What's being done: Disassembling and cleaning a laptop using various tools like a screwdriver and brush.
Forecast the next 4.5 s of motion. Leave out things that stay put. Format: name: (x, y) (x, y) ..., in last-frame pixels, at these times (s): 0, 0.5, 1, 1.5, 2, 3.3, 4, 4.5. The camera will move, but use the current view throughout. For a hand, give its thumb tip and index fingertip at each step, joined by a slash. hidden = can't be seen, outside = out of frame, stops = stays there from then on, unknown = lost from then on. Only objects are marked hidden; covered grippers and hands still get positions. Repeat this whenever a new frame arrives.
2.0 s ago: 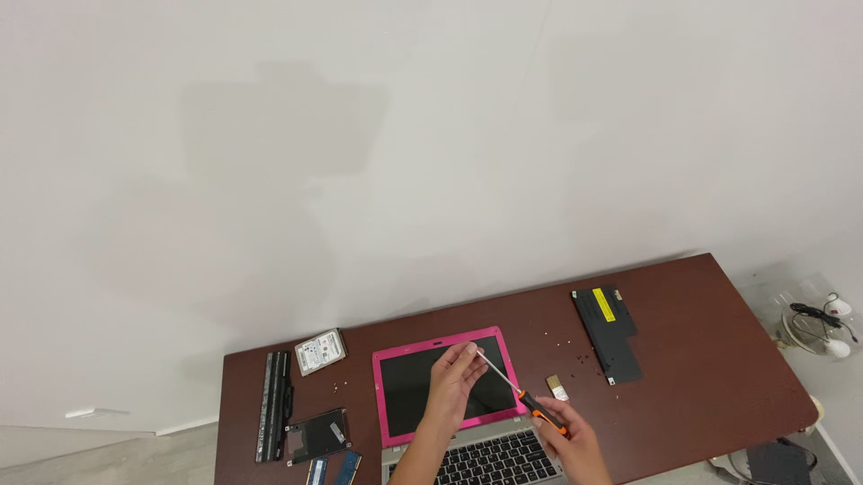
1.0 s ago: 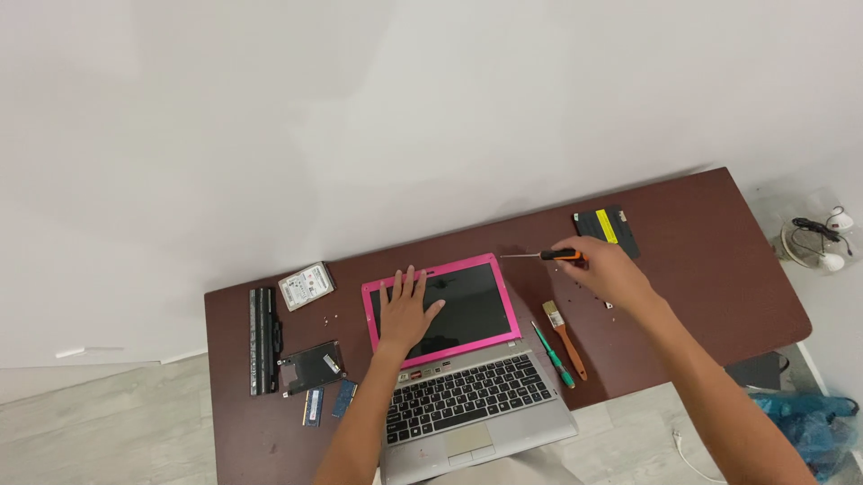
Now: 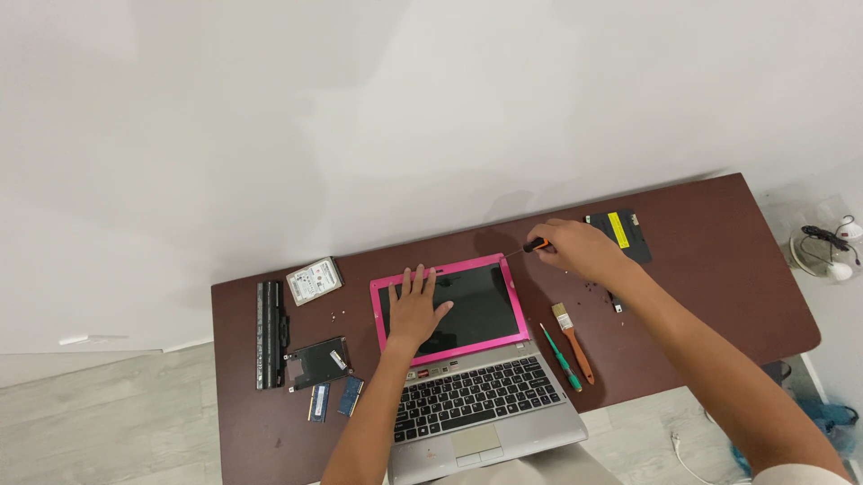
orange and black screwdriver: (533, 245) (530, 245) (516, 247) (514, 242) (516, 242) hidden (513, 242) (519, 240)
right hand: (542, 254)/(533, 242) (538, 253)/(530, 241) (527, 254)/(520, 240) (525, 256)/(515, 231) (527, 248)/(526, 232) (509, 234)/(515, 230) (521, 248)/(516, 236) (529, 240)/(529, 232)

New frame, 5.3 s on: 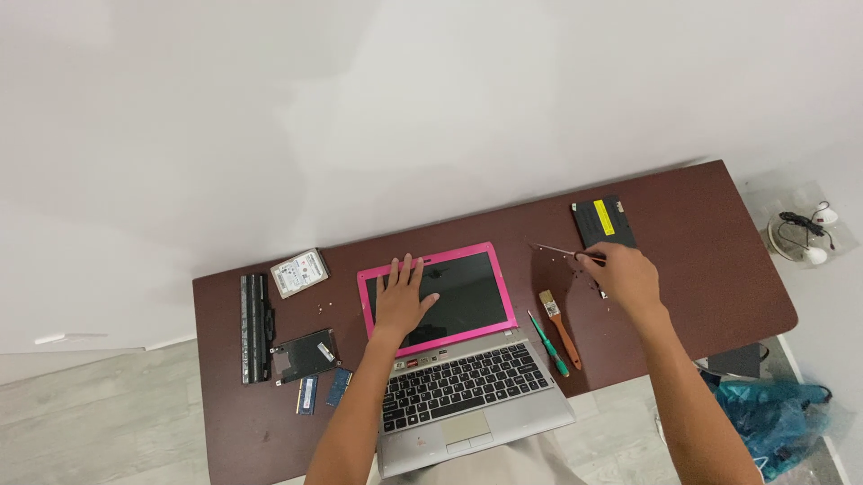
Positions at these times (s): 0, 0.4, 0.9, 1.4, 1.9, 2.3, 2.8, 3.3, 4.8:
orange and black screwdriver: (577, 255) (586, 264) (545, 283) (515, 304) (507, 311) (502, 310) (482, 306) (474, 288) (390, 264)
left hand: (436, 294)/(420, 262) (436, 295)/(420, 263) (436, 262)/(433, 247) (439, 272)/(445, 262) (424, 277)/(436, 272) (421, 277)/(431, 270) (400, 274)/(411, 265) (350, 284)/(343, 276) (367, 276)/(367, 271)
right hand: (585, 261)/(588, 254) (592, 268)/(596, 261) (553, 294)/(553, 280) (524, 313)/(525, 302) (518, 322)/(514, 308) (513, 324)/(512, 307) (499, 327)/(497, 308) (494, 307)/(493, 287) (404, 271)/(396, 258)

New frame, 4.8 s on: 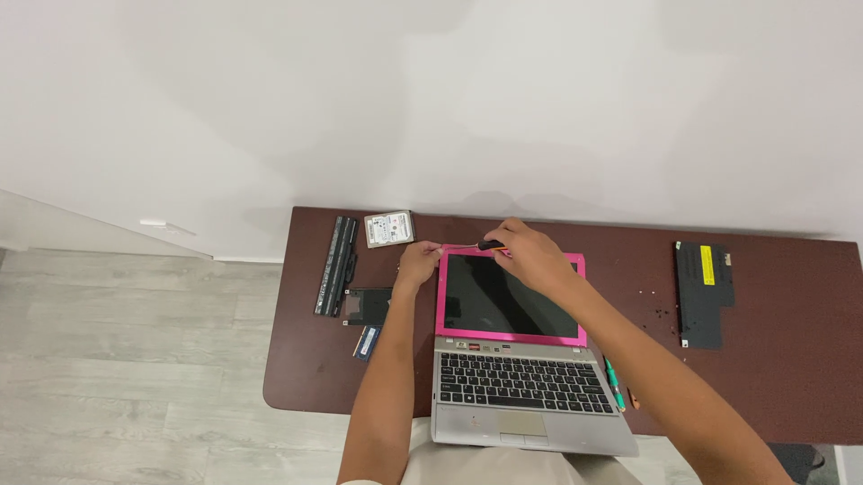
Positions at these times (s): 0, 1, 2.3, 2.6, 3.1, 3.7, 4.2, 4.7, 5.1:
orange and black screwdriver: (484, 245) (464, 243) (447, 232) hidden hidden hidden hidden hidden hidden
right hand: (497, 256)/(491, 241) (476, 248)/(470, 238) (447, 223)/(458, 220) (456, 225)/(454, 207) (442, 219)/(450, 213) (450, 216)/(460, 212) (452, 230)/(452, 203) (451, 221)/(456, 210) (455, 222)/(464, 222)

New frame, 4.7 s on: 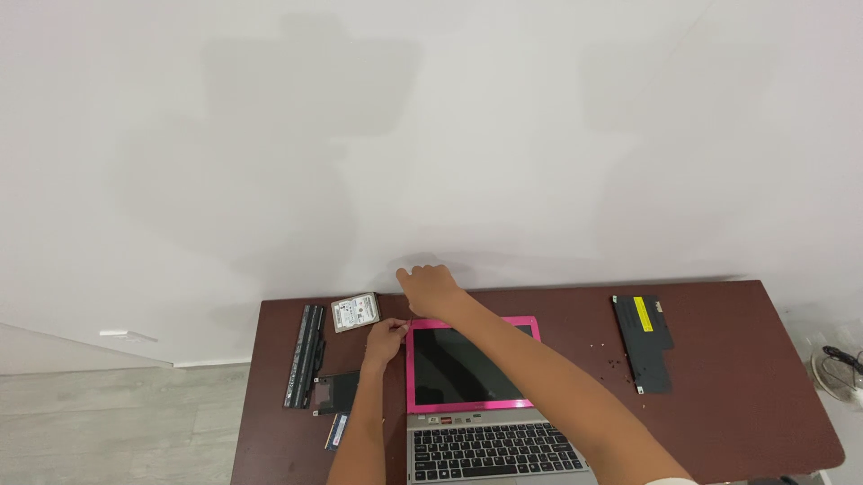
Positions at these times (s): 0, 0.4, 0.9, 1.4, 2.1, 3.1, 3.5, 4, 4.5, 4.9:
orange and black screwdriver: hidden hidden (425, 303) (409, 306) hidden hidden (609, 346) (642, 386) (627, 381) (576, 389)
left hand: (407, 326)/(409, 323) (406, 325)/(407, 322) (407, 326)/(407, 323) (405, 326)/(406, 323) (408, 326)/(407, 324) (406, 325)/(406, 322) (409, 328)/(407, 323) (408, 337)/(402, 322) (442, 334)/(434, 316) (512, 350)/(514, 335)
right hand: (412, 298)/(415, 287) (415, 297)/(423, 297) (428, 298)/(433, 289) (414, 299)/(417, 301) (412, 300)/(419, 303) (429, 305)/(433, 315) (623, 359)/(622, 353) (649, 397)/(653, 392) (640, 394)/(641, 386) (592, 403)/(586, 394)

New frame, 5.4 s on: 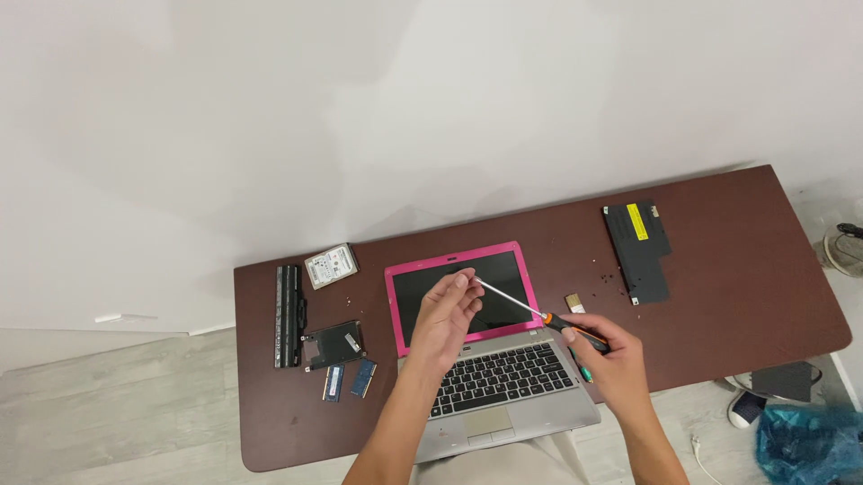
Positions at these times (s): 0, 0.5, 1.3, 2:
orange and black screwdriver: (549, 319) (543, 326) (532, 333) (533, 334)
left hand: (465, 279)/(474, 273) (457, 280)/(467, 278) (444, 290)/(454, 288) (445, 292)/(454, 290)
right hand: (567, 332)/(561, 322) (556, 339)/(555, 326) (548, 345)/(542, 332) (548, 350)/(549, 331)

